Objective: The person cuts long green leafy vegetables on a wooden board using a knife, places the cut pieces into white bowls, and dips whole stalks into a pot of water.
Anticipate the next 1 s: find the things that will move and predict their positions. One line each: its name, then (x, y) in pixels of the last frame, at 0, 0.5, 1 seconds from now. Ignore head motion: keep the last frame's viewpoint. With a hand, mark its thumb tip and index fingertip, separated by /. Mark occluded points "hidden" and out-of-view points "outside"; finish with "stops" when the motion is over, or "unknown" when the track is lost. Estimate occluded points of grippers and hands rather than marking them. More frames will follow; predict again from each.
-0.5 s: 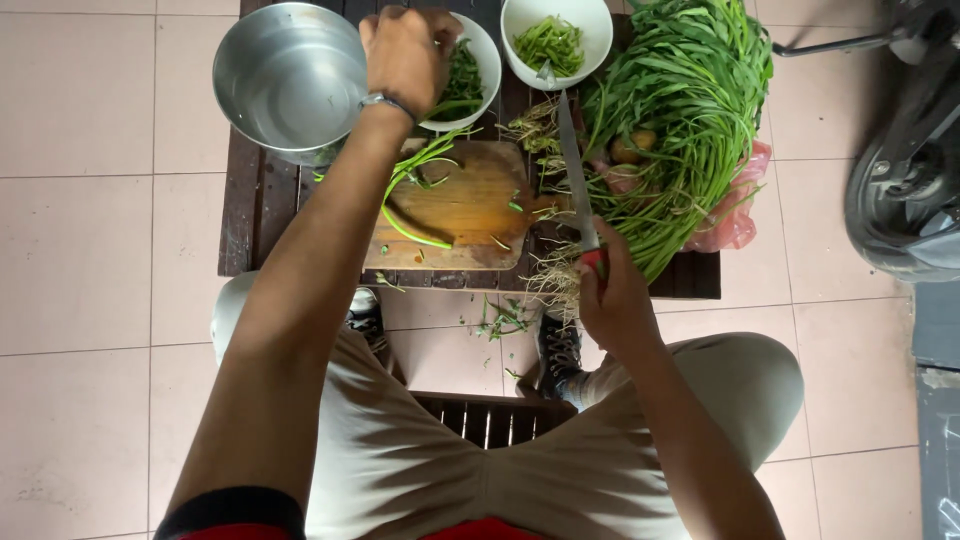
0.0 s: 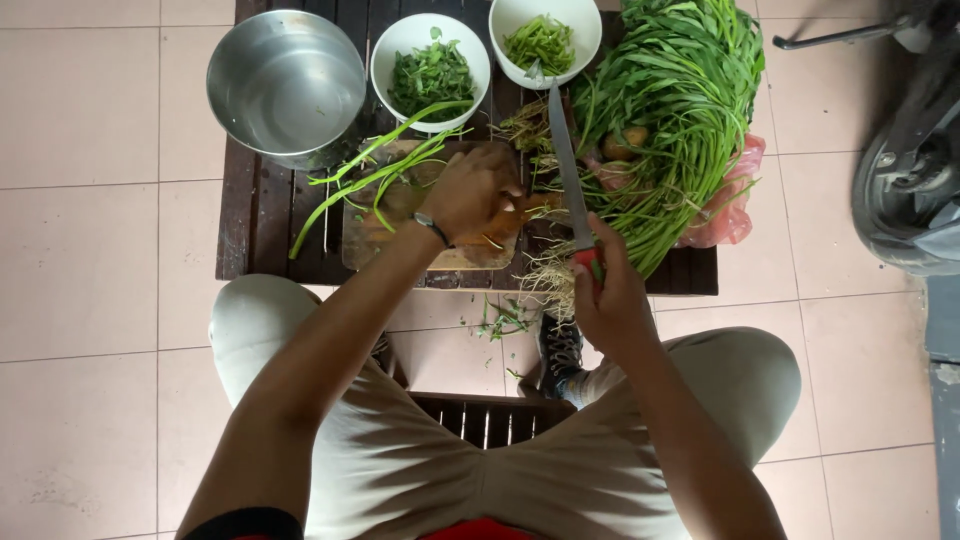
left hand: (507, 207)/(517, 199) (505, 210)/(517, 197) (436, 86)/(441, 49)

